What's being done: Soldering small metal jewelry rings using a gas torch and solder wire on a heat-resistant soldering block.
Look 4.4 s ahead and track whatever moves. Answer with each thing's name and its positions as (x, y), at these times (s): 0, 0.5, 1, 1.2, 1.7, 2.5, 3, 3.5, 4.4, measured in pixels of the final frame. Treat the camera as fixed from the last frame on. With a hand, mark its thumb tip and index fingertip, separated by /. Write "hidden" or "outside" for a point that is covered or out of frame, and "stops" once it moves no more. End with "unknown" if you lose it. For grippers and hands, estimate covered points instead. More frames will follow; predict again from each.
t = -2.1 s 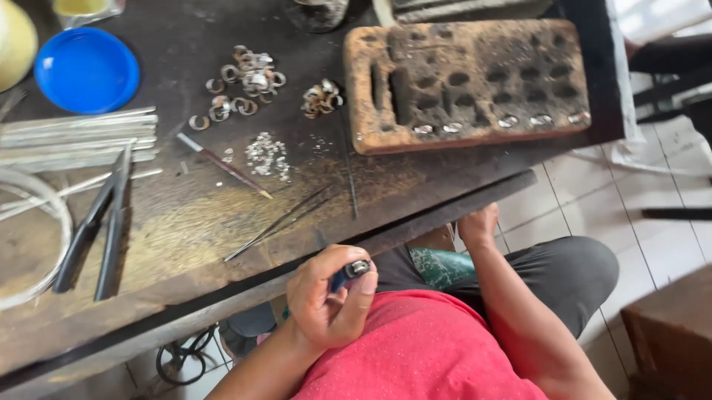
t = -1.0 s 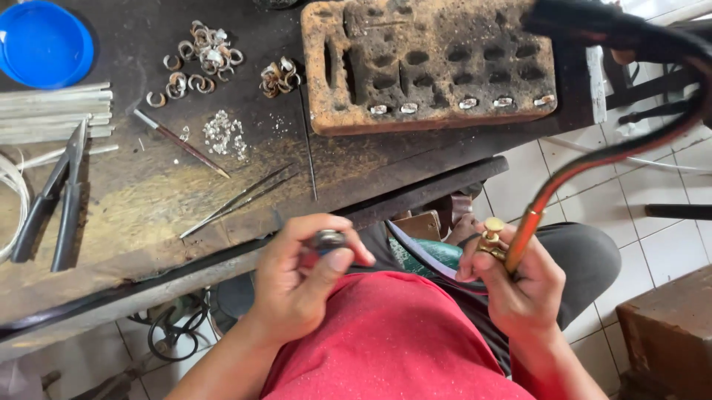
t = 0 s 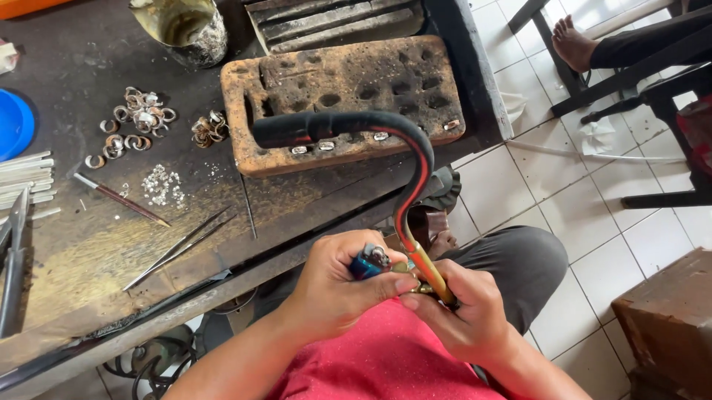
blue lighter: (367, 263) (289, 195) (282, 201) (288, 200) (267, 299) (53, 277) stops
gas torch with curved neck: (405, 200) (453, 213) (401, 227) (401, 225) (470, 195) (485, 199) (484, 201) (478, 215) (476, 203)
dark metal tweezers: (180, 248) (180, 248) (180, 248) (180, 248) (180, 248) (180, 248) (182, 244) (69, 234) (46, 240)
left hand: (414, 279)/(391, 280) (291, 207)/(302, 184) (215, 163)/(313, 195) (233, 155)/(317, 195) (242, 307)/(278, 295) (48, 304)/(22, 257) (123, 275)/(117, 274) (16, 287)/(14, 285) (439, 261)/(457, 230)
right hand: (408, 296)/(417, 286) (417, 278)/(412, 256) (394, 287)/(393, 282) (393, 288)/(393, 280) (435, 265)/(434, 253) (440, 241)/(447, 223) (439, 240)/(445, 224) (438, 238)/(446, 221) (472, 288)/(476, 281)

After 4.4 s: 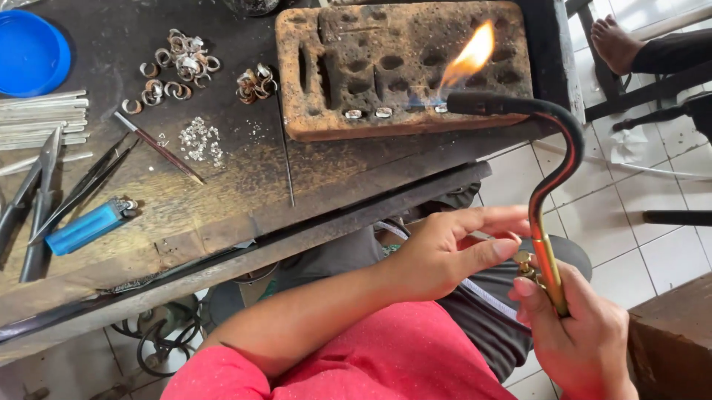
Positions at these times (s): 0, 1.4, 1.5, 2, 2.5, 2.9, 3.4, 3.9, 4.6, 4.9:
gas torch with curved neck: (541, 193) (600, 211) (579, 204) (575, 197) (579, 185) (583, 202) (589, 179) (569, 206) (559, 217) (567, 219)
thin metal soldering rod: (286, 152) (286, 152) (286, 152) (286, 152) (242, 200) (229, 195) (237, 171) (317, 175) (321, 182) (324, 186)
left hand: (509, 249)/(524, 218) (309, 233)/(298, 207) (299, 231)/(284, 187) (288, 224)/(287, 215) (234, 214)/(229, 203) (218, 198)/(215, 186) (205, 197)/(203, 180) (307, 174)/(310, 157) (314, 185)/(318, 168) (318, 187)/(320, 169)
right hand: (527, 283)/(530, 276) (561, 283)/(561, 262) (549, 277)/(549, 257) (538, 273)/(541, 239) (537, 254)/(538, 232) (534, 250)/(537, 223) (547, 234)/(550, 227) (546, 257)/(552, 243) (538, 273)/(551, 258) (536, 274)/(548, 256)

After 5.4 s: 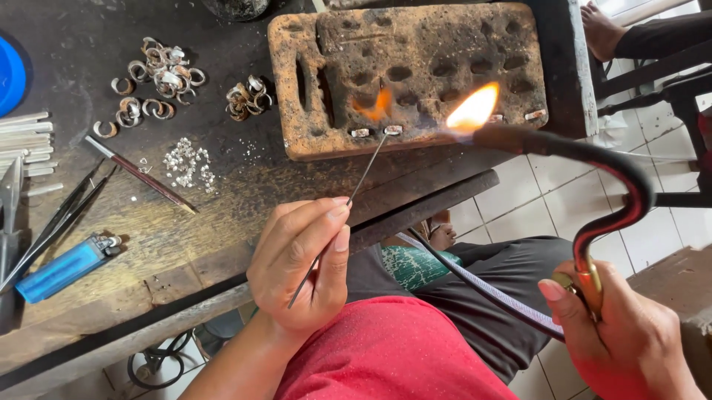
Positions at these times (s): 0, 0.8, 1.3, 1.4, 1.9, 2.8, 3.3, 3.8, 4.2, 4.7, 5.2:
gas torch with curved neck: (587, 233) (588, 236) (640, 233) (644, 234) (580, 223) (587, 233) (621, 231) (587, 235) (591, 234) (636, 228) (570, 234)
right hand: (554, 291)/(569, 280) (559, 294)/(575, 280) (586, 280)/(590, 290) (591, 281)/(592, 300) (567, 290)/(569, 278) (561, 294)/(570, 285) (578, 284)/(576, 291) (562, 293)/(569, 285) (566, 295)/(572, 295) (589, 284)/(593, 282) (558, 298)/(565, 285)

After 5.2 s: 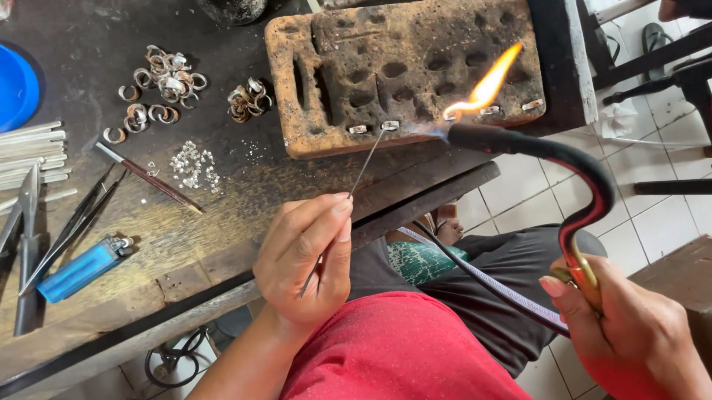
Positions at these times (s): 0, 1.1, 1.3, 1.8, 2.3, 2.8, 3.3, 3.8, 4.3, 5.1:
gas torch with curved neck: (571, 226) (583, 227) (583, 227) (581, 228) (597, 221) (576, 227) (621, 224) (579, 231) (575, 232) (574, 235)
right hand: (560, 290)/(567, 276) (566, 290)/(572, 280) (562, 290)/(571, 279) (566, 291)/(571, 277) (569, 285)/(573, 274) (561, 290)/(567, 275) (580, 289)/(583, 279) (561, 295)/(566, 281) (561, 297)/(567, 282) (556, 297)/(560, 282)

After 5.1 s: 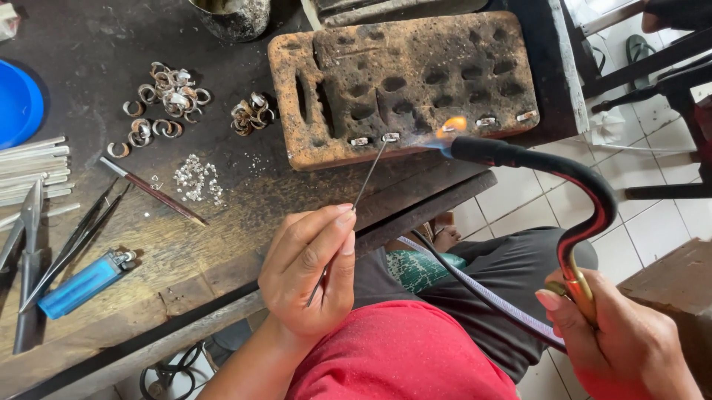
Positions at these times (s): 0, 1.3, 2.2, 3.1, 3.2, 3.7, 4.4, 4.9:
gas torch with curved neck: (570, 238) (575, 239) (579, 236) (574, 236) (567, 237) (571, 238) (602, 232) (561, 234)
right hand: (554, 300)/(557, 284) (548, 301)/(565, 290) (555, 299)/(570, 293) (551, 298)/(564, 282) (549, 300)/(559, 282) (552, 299)/(565, 283) (568, 290)/(573, 283) (547, 299)/(560, 287)

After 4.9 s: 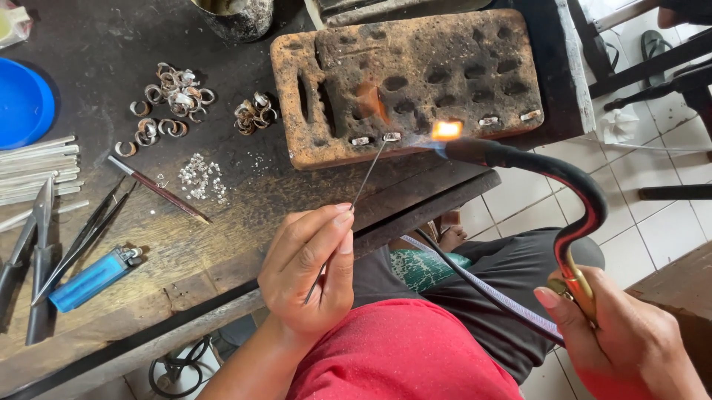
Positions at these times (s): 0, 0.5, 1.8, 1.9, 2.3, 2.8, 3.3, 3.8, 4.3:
gas torch with curved neck: (566, 236) (573, 236) (564, 237) (565, 237) (566, 236) (570, 234) (588, 230) (616, 229) (571, 233)
right hand: (551, 301)/(564, 289) (555, 300)/(569, 292) (548, 301)/(560, 283) (549, 301)/(561, 282) (549, 299)/(561, 288) (553, 296)/(564, 284) (562, 293)/(572, 290) (575, 286)/(576, 301) (554, 295)/(563, 283)

